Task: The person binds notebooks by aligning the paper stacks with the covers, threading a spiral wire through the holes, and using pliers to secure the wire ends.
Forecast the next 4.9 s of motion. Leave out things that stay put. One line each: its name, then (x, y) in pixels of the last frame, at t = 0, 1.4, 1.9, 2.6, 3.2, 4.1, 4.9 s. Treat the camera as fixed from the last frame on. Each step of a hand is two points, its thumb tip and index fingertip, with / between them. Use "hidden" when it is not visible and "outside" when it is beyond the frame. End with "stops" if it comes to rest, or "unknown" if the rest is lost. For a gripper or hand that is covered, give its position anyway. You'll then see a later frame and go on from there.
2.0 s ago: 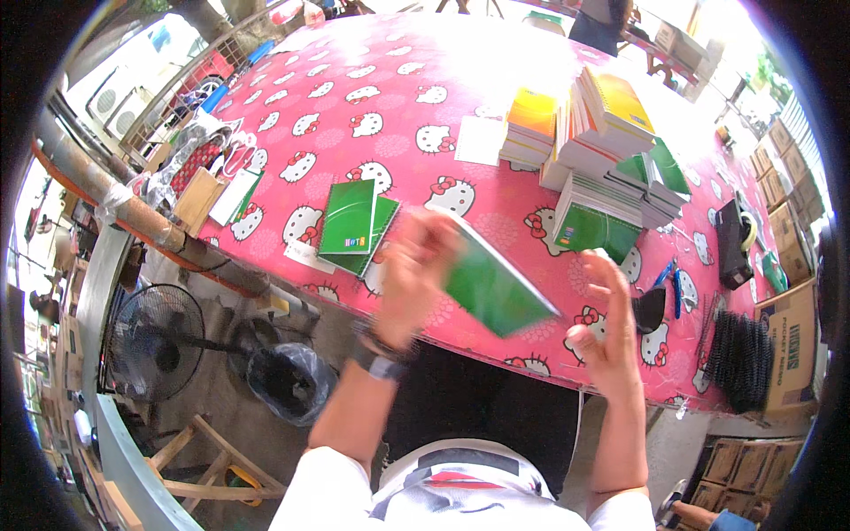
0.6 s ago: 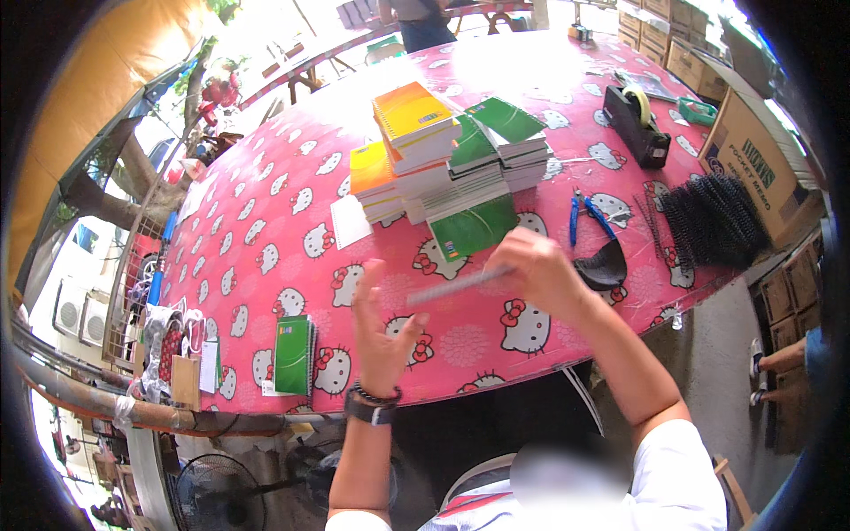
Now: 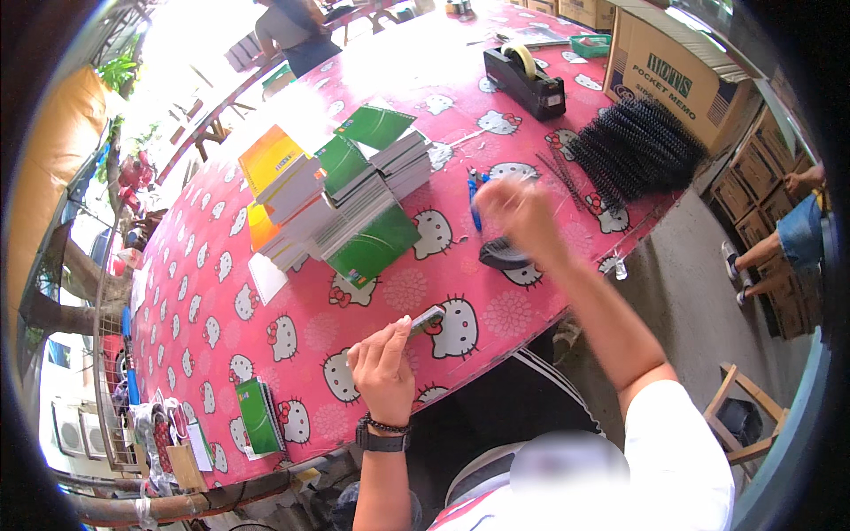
green-covered notebook: (405, 333) (415, 328) (410, 337) (409, 345) (409, 341) (412, 340) (399, 358)
black spiral binding wire: hidden hidden hidden hidden (490, 310) (482, 316) (498, 329)
left hand: (397, 344)/(407, 317) (412, 333)/(413, 317) (404, 342)/(412, 326) (408, 349)/(417, 329) (400, 349)/(414, 327) (420, 339)/(411, 328) (453, 348)/(443, 338)
right hand: (482, 204)/(480, 203) (498, 277)/(511, 252) (534, 225)/(520, 208) (465, 309)/(447, 299) (462, 316)/(451, 311) (458, 327)/(441, 317) (528, 235)/(546, 200)

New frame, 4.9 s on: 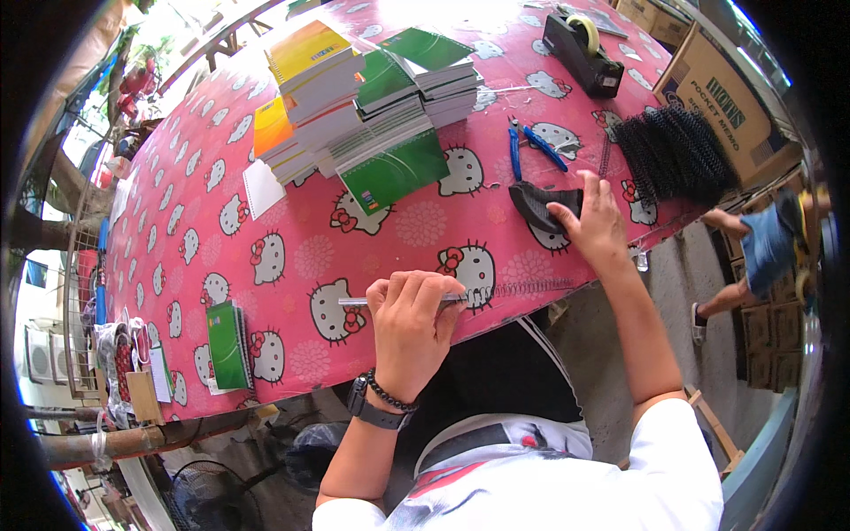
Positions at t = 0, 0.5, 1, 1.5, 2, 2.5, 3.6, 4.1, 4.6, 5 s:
green-covered notebook: (402, 301) (397, 298) (393, 302) (397, 302) (402, 300) (394, 313) (385, 299) (372, 317) (370, 307) (365, 310)
black spiral binding wire: (518, 288) (527, 277) (521, 297) (482, 291) (440, 289) (482, 300) (421, 285) (395, 306) (396, 293) (391, 301)
black rubber pad: (546, 207) (518, 223) (471, 278) (451, 259) (459, 291) (453, 271) (476, 201) stops
left hand: (464, 300)/(457, 287) (459, 298)/(448, 286) (431, 306)/(411, 299) (434, 303)/(408, 290) (420, 299)/(409, 291) (422, 310)/(405, 301) (403, 299)/(393, 293) (383, 315)/(374, 308) (383, 303)/(376, 294) (375, 304)/(371, 294)
right hand: (553, 200)/(579, 170) (509, 252)/(519, 198) (512, 276)/(461, 283) (488, 283)/(447, 258) (484, 340)/(454, 283) (498, 255)/(448, 270) (423, 290)/(407, 278) (401, 304)/(378, 302) (399, 298)/(377, 291) (388, 301)/(361, 286)

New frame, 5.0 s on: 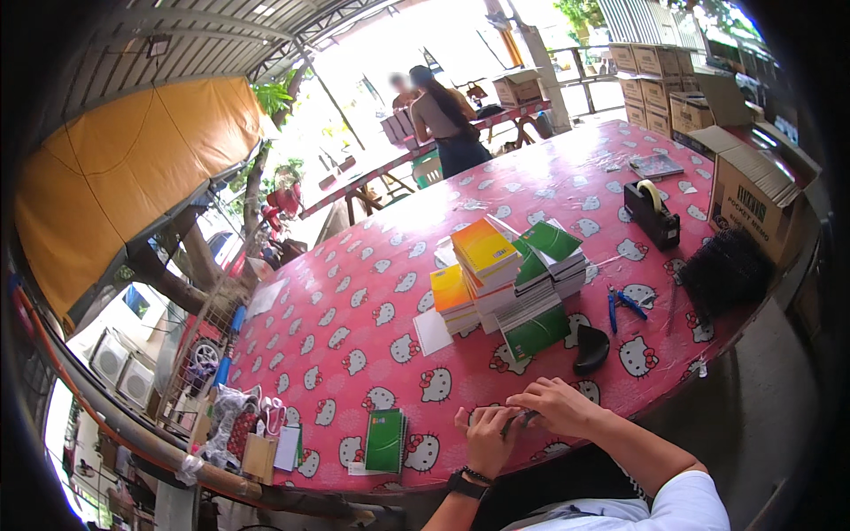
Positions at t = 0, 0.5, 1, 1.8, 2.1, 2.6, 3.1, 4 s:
green-covered notebook: (511, 422) (525, 424) (522, 420) (514, 428) (522, 425) stops
black spiral binding wire: (531, 416) (542, 419) (537, 418) (536, 426) (543, 420) (545, 426) (539, 421) (529, 423)
black rubber pad: (591, 349) (591, 349) (591, 349) (589, 351) (582, 352) (557, 402) (552, 393) (535, 399)
left hand: (519, 419)/(518, 412) (532, 427)/(530, 415) (532, 421)/(529, 410) (529, 429)/(522, 418) (532, 427)/(525, 417) (524, 435)/(522, 420) (528, 428)/(519, 412) (502, 423)/(499, 412)
right hand: (529, 415)/(514, 404) (548, 424)/(534, 406) (545, 421)/(537, 409) (579, 381)/(581, 345) (579, 380)/(579, 344) (565, 418)/(544, 409) (552, 409)/(546, 387) (540, 407)/(521, 406)

